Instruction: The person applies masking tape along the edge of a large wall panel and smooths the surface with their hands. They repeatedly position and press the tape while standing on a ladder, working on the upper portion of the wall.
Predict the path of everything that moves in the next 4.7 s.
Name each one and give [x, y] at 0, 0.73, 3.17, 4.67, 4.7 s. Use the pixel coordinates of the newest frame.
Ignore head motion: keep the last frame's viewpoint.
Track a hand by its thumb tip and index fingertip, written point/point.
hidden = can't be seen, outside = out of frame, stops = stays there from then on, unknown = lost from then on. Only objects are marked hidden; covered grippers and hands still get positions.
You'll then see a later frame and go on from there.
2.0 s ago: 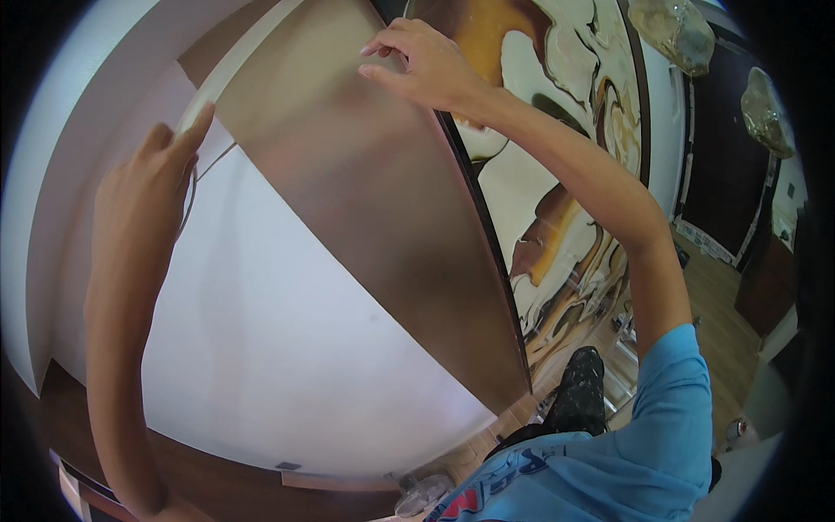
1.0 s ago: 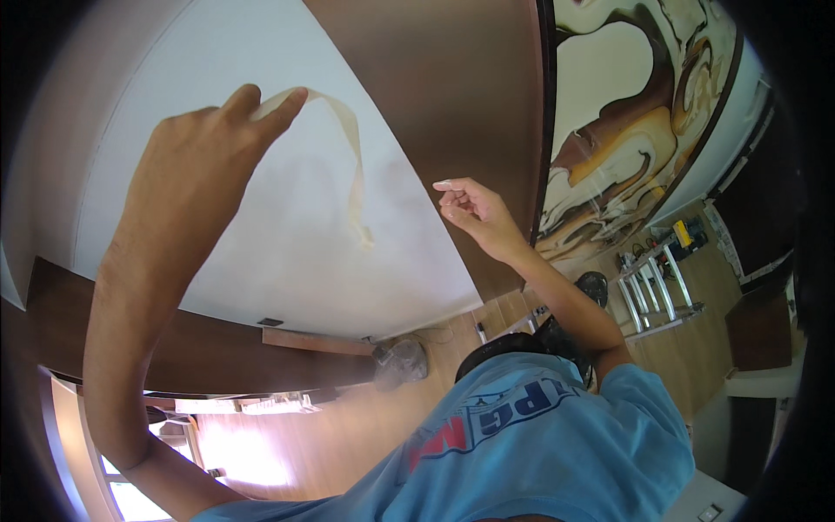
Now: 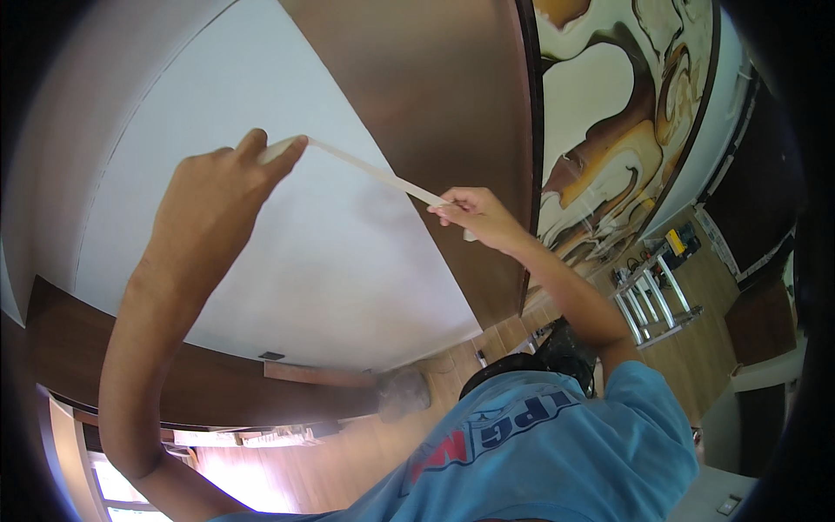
roll of masking tape: [271, 154] [237, 182] hidden [115, 72] [116, 71]
strip of masking tape: [381, 175] [419, 136] [458, 99] outside outside
left hand: [249, 173]/[295, 137] [233, 174]/[270, 130] [214, 137]/[243, 95] [123, 34]/outside [123, 34]/outside
right hand: [439, 211]/[435, 215] [534, 151]/[515, 150] [589, 128]/[591, 120] unknown

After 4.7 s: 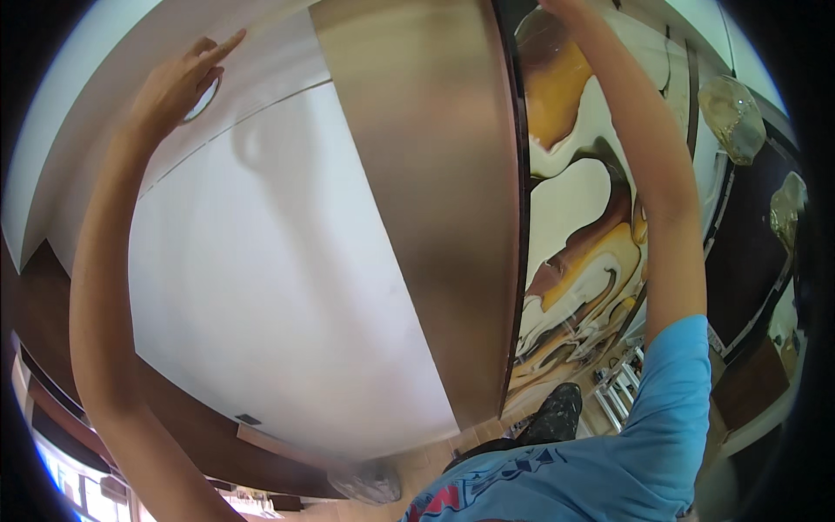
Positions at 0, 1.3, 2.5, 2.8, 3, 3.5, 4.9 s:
roll of masking tape: [200, 98] [215, 85] [441, 441] [461, 448] [457, 452] [455, 451] [478, 432]
strip of masking tape: [280, 14] outside [522, 406] [479, 427] [479, 430] [480, 428] [503, 377]
left hand: [215, 66]/[245, 30] [222, 65]/[252, 33] [456, 425]/[455, 428] [473, 437]/[474, 438] [472, 438]/[471, 439] [477, 436]/[476, 439] [483, 410]/[484, 413]
right hand: outside outside [593, 366]/[597, 354] [485, 434]/[480, 428] [482, 438]/[487, 435] [481, 441]/[480, 438] [501, 391]/[506, 372]

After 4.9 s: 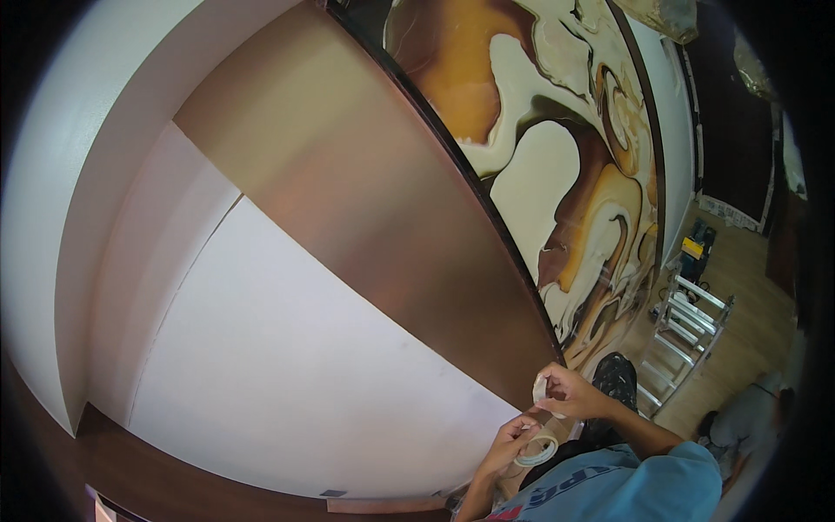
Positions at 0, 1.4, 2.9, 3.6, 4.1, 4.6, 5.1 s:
roll of masking tape: [535, 448] [555, 431] [557, 438] [525, 447] stops
strip of masking tape: [540, 389] [561, 397] [532, 393] [621, 353] hidden hidden hidden
left hand: [533, 425]/[535, 427] [534, 406]/[543, 411] [557, 416]/[546, 420] [517, 426]/[512, 432] stops
right hand: [539, 406]/[539, 385] [568, 371]/[567, 385] [549, 406]/[545, 402] [628, 338]/[622, 344] [666, 381]/[660, 391] [648, 419]/[647, 433] [642, 431]/[638, 445]

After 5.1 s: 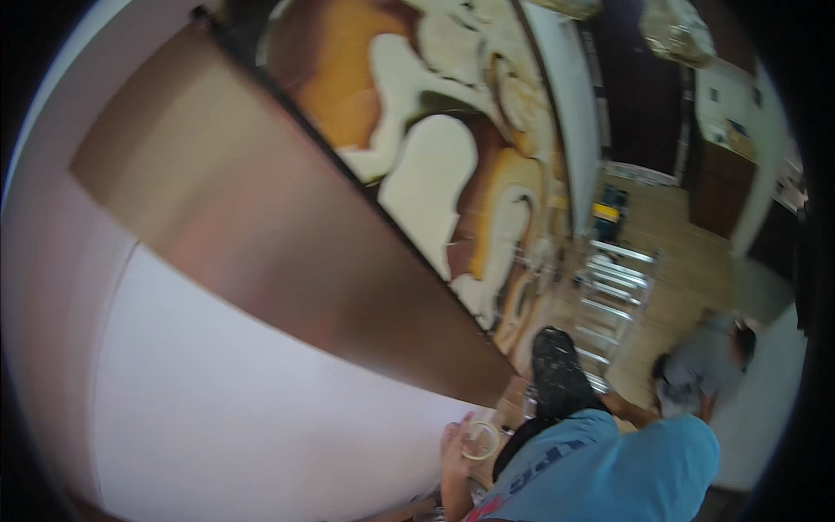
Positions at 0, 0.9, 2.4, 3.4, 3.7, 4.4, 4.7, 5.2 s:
roll of masking tape: [479, 440] [469, 454] [453, 459] [453, 446] [465, 410] [505, 357] [499, 355] [498, 348]
left hand: [464, 423]/[460, 430] [449, 440]/[446, 448] [430, 445]/[431, 452] [432, 426]/[433, 431] [455, 388]/[461, 388] [508, 329]/[513, 327] [506, 328]/[509, 325] [503, 322]/[508, 319]
right hand: [595, 393]/[596, 406] [595, 375]/[592, 378] [623, 393]/[621, 401] [612, 383]/[609, 392] [633, 404]/[625, 408] [595, 494]/[585, 492] [608, 479]/[595, 480] [566, 476]/[565, 474]

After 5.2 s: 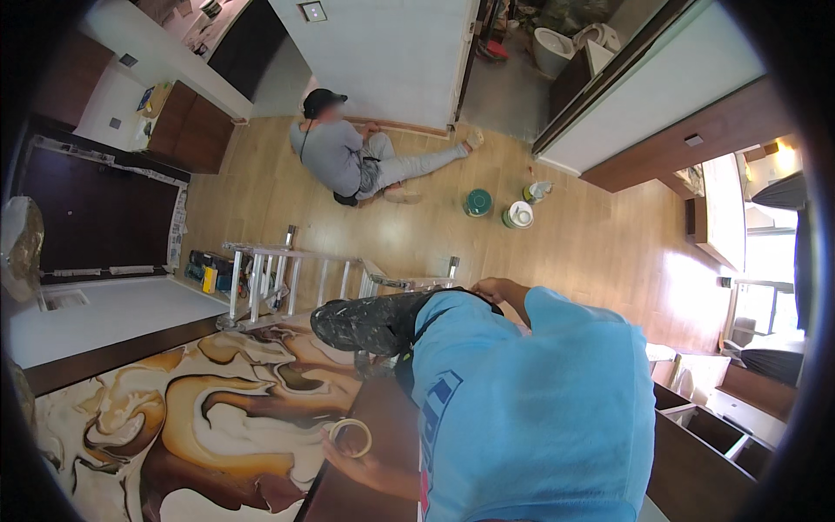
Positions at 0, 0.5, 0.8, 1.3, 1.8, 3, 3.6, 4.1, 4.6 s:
roll of masking tape: [350, 438] [348, 430] [364, 430] [359, 422] [380, 404] [425, 428] [357, 439] [294, 449] outside
left hand: [323, 444]/[318, 435] [322, 436]/[317, 427] [344, 438]/[332, 430] [327, 433]/[328, 415] [356, 401]/[351, 396] [421, 419]/[406, 429] [361, 431]/[350, 448] [297, 448]/[284, 470] outside
right hand: [466, 290]/[464, 293] [561, 74]/[553, 70] [491, 146]/[485, 151] [429, 252]/[432, 256] [355, 362]/[348, 352] [411, 433]/[403, 436] [336, 434]/[332, 434] [279, 440]/[280, 439] outside

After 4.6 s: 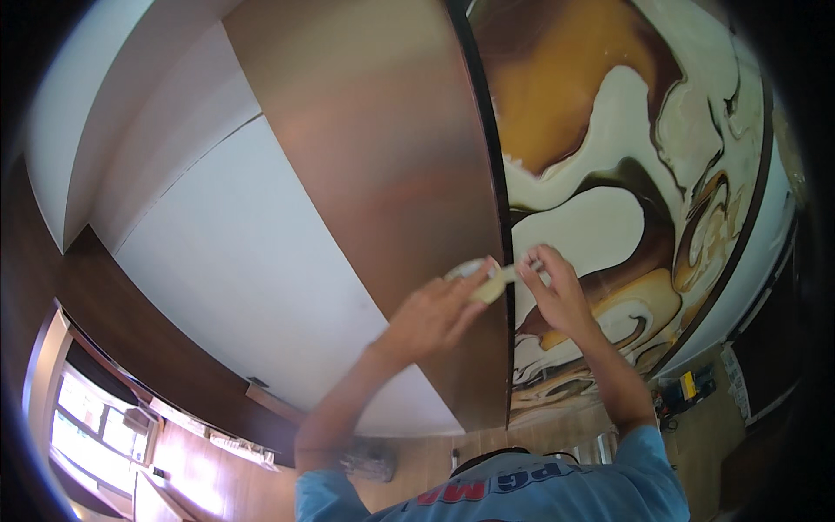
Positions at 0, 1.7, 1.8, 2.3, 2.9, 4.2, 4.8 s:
roll of masking tape: [478, 281] [200, 53] [202, 52] [203, 46] [189, 45] hidden hidden
left hand: [478, 307]/[486, 261] [214, 63]/[232, 34] [217, 62]/[237, 32] [221, 48]/[234, 22] [209, 42]/[226, 20] [218, 36]/[231, 21] [217, 35]/[231, 18]
right hand: [524, 264]/[527, 263] outside outside outside outside outside outside

